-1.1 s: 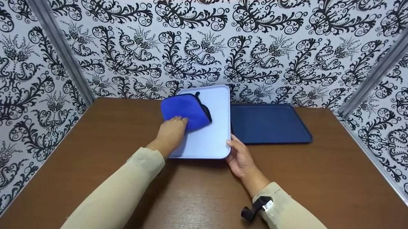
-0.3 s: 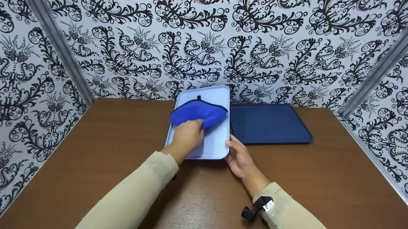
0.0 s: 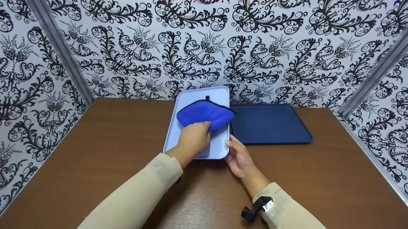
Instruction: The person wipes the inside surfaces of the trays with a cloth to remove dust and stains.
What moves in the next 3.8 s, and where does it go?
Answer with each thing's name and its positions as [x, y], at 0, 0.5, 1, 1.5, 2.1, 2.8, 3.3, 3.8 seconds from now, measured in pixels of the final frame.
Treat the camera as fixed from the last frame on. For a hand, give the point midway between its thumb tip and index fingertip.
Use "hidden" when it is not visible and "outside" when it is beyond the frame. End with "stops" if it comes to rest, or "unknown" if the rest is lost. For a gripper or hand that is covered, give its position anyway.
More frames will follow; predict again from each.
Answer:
blue cloth with black trim: [205, 116] [212, 120] [200, 121] [188, 122] [187, 123] [197, 128] [205, 129] [197, 131]
left hand: [211, 130] [211, 135] [197, 135] [184, 133] [189, 136] [204, 141] [204, 146] [193, 146]

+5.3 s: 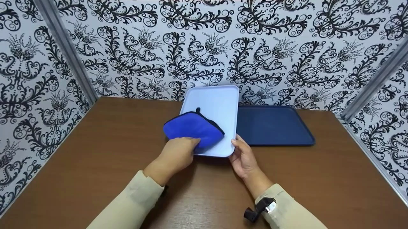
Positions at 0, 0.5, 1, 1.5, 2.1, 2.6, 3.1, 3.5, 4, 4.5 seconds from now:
light blue tray: [208, 120] [207, 121] [207, 120] [206, 121] [206, 121] [205, 122] [202, 126] [202, 126] [202, 127] hidden
blue cloth with black trim: [193, 131] [201, 133] [202, 135] [190, 135] [182, 135] [175, 130] [164, 121] [157, 118] [155, 120] hidden
left hand: [197, 145] [204, 148] [200, 151] [188, 151] [176, 150] [161, 124] [147, 110] [139, 107] [139, 109] unknown

